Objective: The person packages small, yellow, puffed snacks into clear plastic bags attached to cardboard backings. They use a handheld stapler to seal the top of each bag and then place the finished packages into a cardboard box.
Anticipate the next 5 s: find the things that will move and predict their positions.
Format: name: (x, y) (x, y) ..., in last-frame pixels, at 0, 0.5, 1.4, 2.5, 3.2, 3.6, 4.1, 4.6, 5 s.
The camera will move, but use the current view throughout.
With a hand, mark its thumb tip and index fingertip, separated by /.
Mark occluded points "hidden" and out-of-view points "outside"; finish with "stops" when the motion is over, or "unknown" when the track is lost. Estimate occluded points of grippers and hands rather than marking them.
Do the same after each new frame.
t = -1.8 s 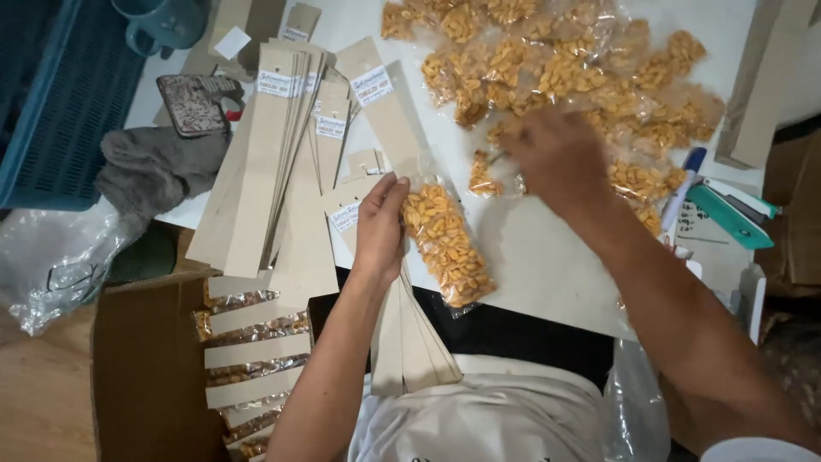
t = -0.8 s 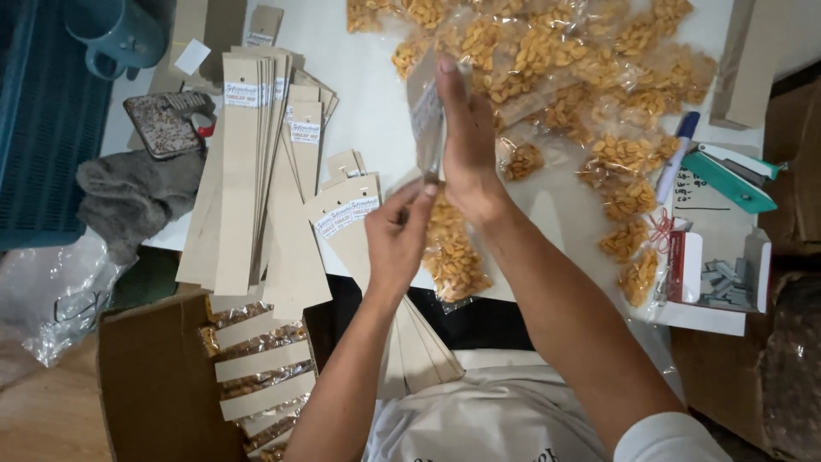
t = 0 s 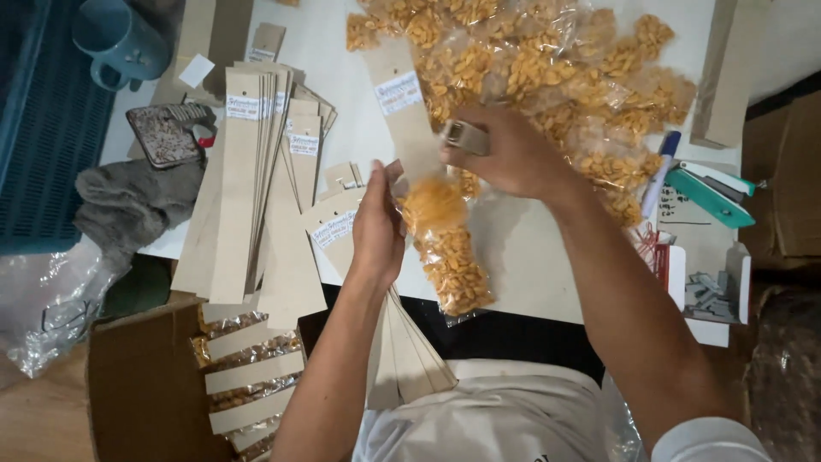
small beige stapler: (466, 136) (447, 86) (422, 118) (533, 290) (458, 283) (444, 252) (481, 210) (492, 198) (485, 202)
cardboard backing strip with snack bags: (430, 186) (437, 197) (412, 204) (408, 213) (401, 208) (401, 204) (227, 391) (244, 430) hidden
left hand: (383, 160)/(411, 156) (416, 188)/(432, 178) (347, 144)/(383, 145) (358, 164)/(355, 187) (357, 162)/(366, 177) (357, 163)/(358, 178) (156, 394)/(128, 364) outside/(241, 451) (289, 380)/(292, 362)
right hand: (441, 152)/(448, 146) (434, 68)/(427, 127) (402, 140)/(413, 129) (504, 284)/(502, 273) (470, 286)/(458, 262) (451, 260)/(444, 235) (481, 196)/(478, 189) (475, 191)/(478, 186) (473, 198)/(472, 189)

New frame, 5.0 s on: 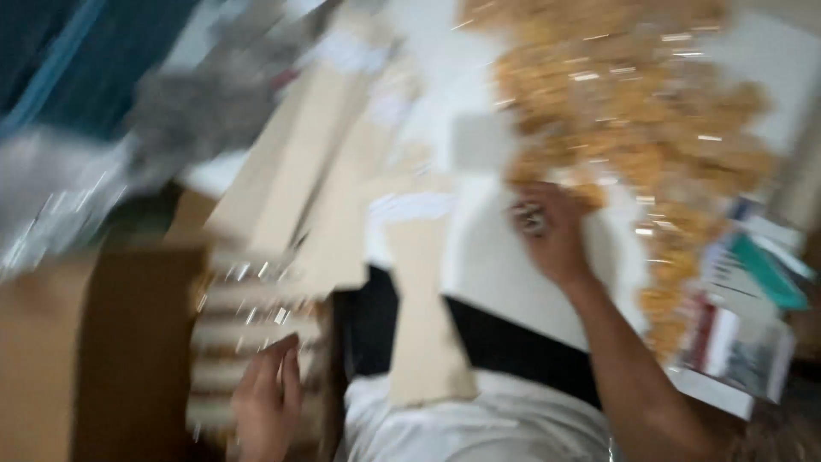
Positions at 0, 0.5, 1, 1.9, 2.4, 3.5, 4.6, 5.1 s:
small beige stapler: (530, 218) (675, 84) outside (464, 56) (496, 224) (477, 217) (467, 149) (525, 178)
labelled cardboard backing strip: (418, 289) (418, 289) (418, 289) (418, 289) (399, 264) (408, 143) (419, 110) (364, 113)
small clear bag of yellow snacks: (503, 179) (503, 179) (503, 179) (503, 179) (503, 179) (438, 261) hidden (404, 239)
pile of small yellow snack bags: (629, 109) (575, 72) (539, 52) (574, 63) (615, 145) stops
left hand: (293, 360)/(298, 341) (461, 267)/(446, 219) (454, 263)/(439, 216) (452, 256)/(439, 213) (413, 334)/(390, 293) (435, 236)/(443, 216) (416, 234)/(404, 224) (385, 216)/(398, 204)
right hand: (519, 212)/(520, 203) (659, 84)/(674, 63) outside (451, 74)/(442, 48) (499, 224)/(485, 200) (444, 226)/(459, 211) (461, 132)/(420, 164) (470, 184)/(479, 185)

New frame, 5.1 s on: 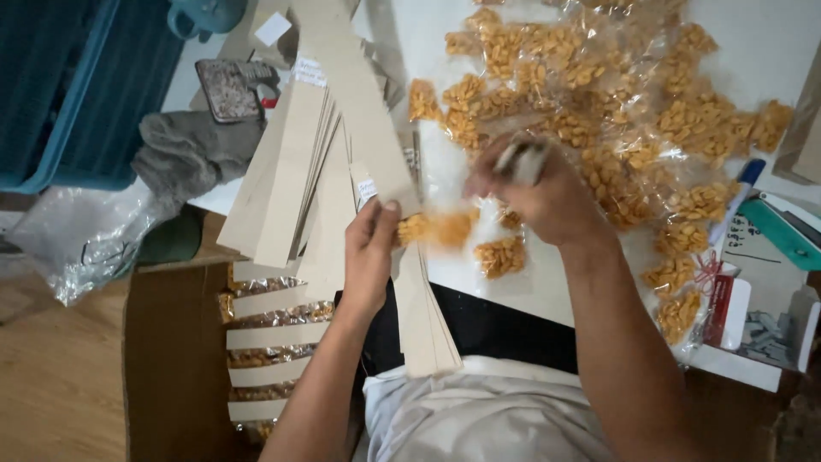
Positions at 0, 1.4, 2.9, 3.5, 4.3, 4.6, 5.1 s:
small beige stapler: (523, 160) (502, 159) (480, 192) (475, 147) (470, 171) (484, 126) (526, 321)
labelled cardboard backing strip: (363, 109) (355, 138) (428, 139) (437, 149) (422, 149) (435, 159) (408, 174)
small clear bag of yellow snacks: (413, 230) (409, 254) (457, 274) (456, 276) (458, 279) (457, 280) (465, 275)
small clear bag of yellow snacks: (500, 255) (500, 255) (500, 255) (500, 255) (500, 255) (500, 255) (526, 260)
left hand: (390, 208)/(404, 196) (393, 210)/(387, 202) (420, 201)/(449, 218) (444, 228)/(457, 224) (416, 186)/(439, 191) (434, 211)/(454, 225) (406, 190)/(401, 182)
right hand: (467, 171)/(477, 171) (452, 173)/(457, 170) (456, 207)/(477, 192) (443, 160)/(463, 171) (443, 190)/(456, 174) (472, 114)/(457, 148) (521, 315)/(526, 274)

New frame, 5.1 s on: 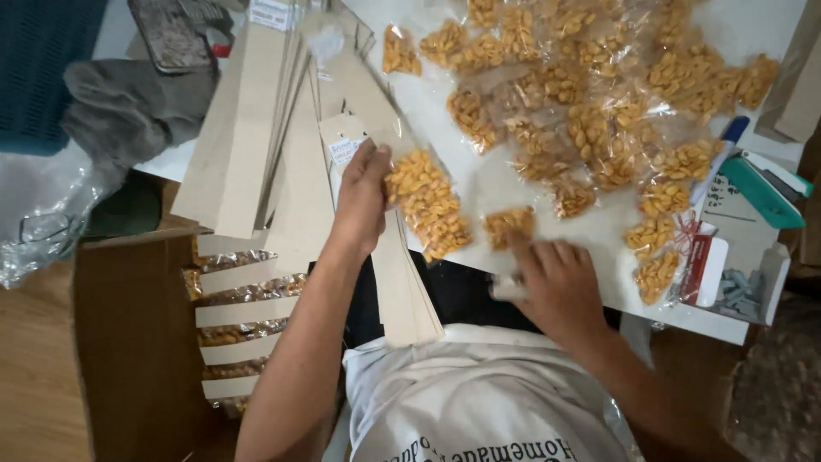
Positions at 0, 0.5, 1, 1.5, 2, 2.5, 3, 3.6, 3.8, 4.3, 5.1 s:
small beige stapler: (508, 287) (534, 206) (483, 112) (503, 65) (615, 147) (506, 99) (529, 86) (604, 256) (523, 297) (485, 231) (505, 36)
labelled cardboard backing strip: (382, 135) (408, 117) (422, 114) (459, 131) (442, 115) (449, 127) (494, 151) (438, 150) (441, 154) (439, 151) (460, 152)
small clear bag of yellow snacks: (508, 226) (508, 240) (448, 173) (475, 195) (460, 172) hidden hidden hidden hidden hidden hidden
left hand: (380, 152)/(375, 145) (405, 146)/(407, 140) (432, 149)/(443, 163) (454, 173)/(460, 158) (428, 135)/(421, 133) (444, 138)/(461, 152) (468, 169)/(481, 158) (428, 135)/(412, 126) (427, 136)/(415, 126) (424, 135)/(411, 126) (437, 135)/(437, 170)
right hand: (502, 282)/(508, 240) (494, 231)/(497, 212) (452, 133)/(464, 100) (493, 42)/(487, 109) (565, 160)/(579, 130) (470, 117)/(483, 111) (523, 78)/(509, 93) (561, 270)/(553, 258) (517, 302)/(513, 287) (489, 246)/(481, 227) (486, 23)/(458, 75)

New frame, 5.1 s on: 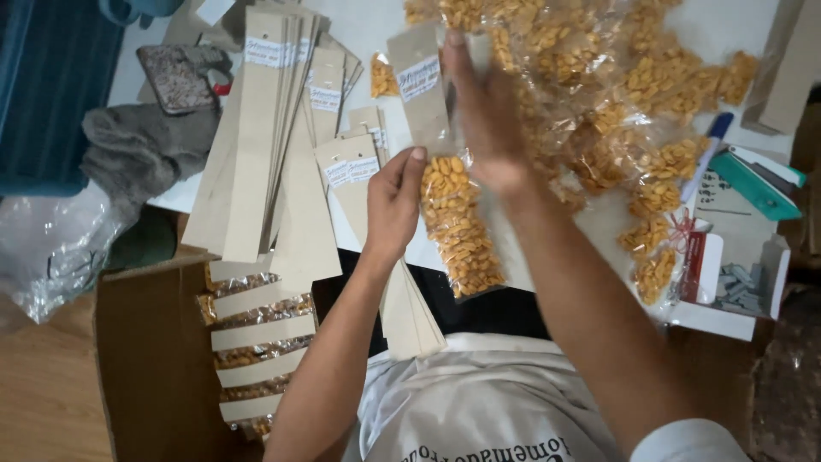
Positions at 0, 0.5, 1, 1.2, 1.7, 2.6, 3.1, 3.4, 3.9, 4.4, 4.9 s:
small beige stapler: (475, 58) (479, 88) (519, 93) (468, 96) (481, 40) (465, 93) (471, 38) (486, 45) (592, 198) (514, 288) (477, 263)
labelled cardboard backing strip: (444, 167) (420, 170) (433, 172) (446, 170) (464, 177) (449, 193) (454, 197) (468, 198) (420, 172) stops
left hand: (420, 152)/(425, 184) (393, 155)/(410, 179) (404, 143)/(415, 137) (392, 136)/(430, 140) (431, 152)/(437, 169) (396, 139)/(426, 132) (424, 140)/(445, 166) (443, 155)/(460, 163) (372, 114)/(386, 128) stops
right hand: (454, 48)/(436, 96) (474, 101)/(466, 67) (481, 113)/(476, 104) (443, 119)/(460, 109) (462, 24)/(449, 87) (447, 112)/(457, 106) (444, 24)/(430, 59) (465, 28)/(449, 84) (549, 198)/(559, 201) (530, 290)/(493, 248) (491, 257)/(477, 243)

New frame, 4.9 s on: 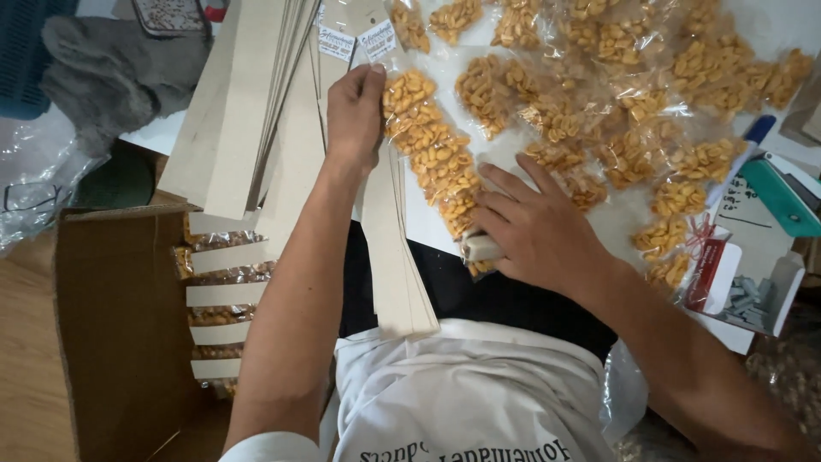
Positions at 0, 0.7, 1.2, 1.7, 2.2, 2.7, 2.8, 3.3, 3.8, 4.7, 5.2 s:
small beige stapler: (481, 246) (498, 168) (501, 175) (506, 172) (517, 156) outside outside outside outside (495, 228) (491, 226)
labelled cardboard backing strip: (432, 144) (426, 145) (42, 372) (251, 382) (200, 383) hidden hidden hidden hidden hidden hidden
labelled cardboard backing strip: (386, 225) (386, 225) (386, 225) (386, 225) (386, 225) (386, 225) (386, 225) (386, 225) (386, 225) (374, 242) (377, 258)
pile of small yellow snack bags: (629, 83) (629, 83) (629, 83) (629, 83) (629, 83) (613, 29) (614, 22) (575, 48) (605, 31) (603, 61) (603, 61)
left hand: (380, 64)/(394, 84) (371, 75)/(385, 82) outside (285, 421)/(295, 422) (299, 289)/(307, 278) (457, 170)/(440, 126) (459, 172)/(442, 126) (460, 168)/(446, 117) (450, 170)/(438, 135) (366, 300)/(361, 301) (365, 344)/(356, 332)
right hand: (496, 242)/(484, 225) (482, 183)/(487, 146) (499, 174)/(500, 151) (492, 159)/(501, 151) (496, 144)/(504, 135) outside outside outside outside (506, 210)/(504, 200) (508, 209)/(507, 189)

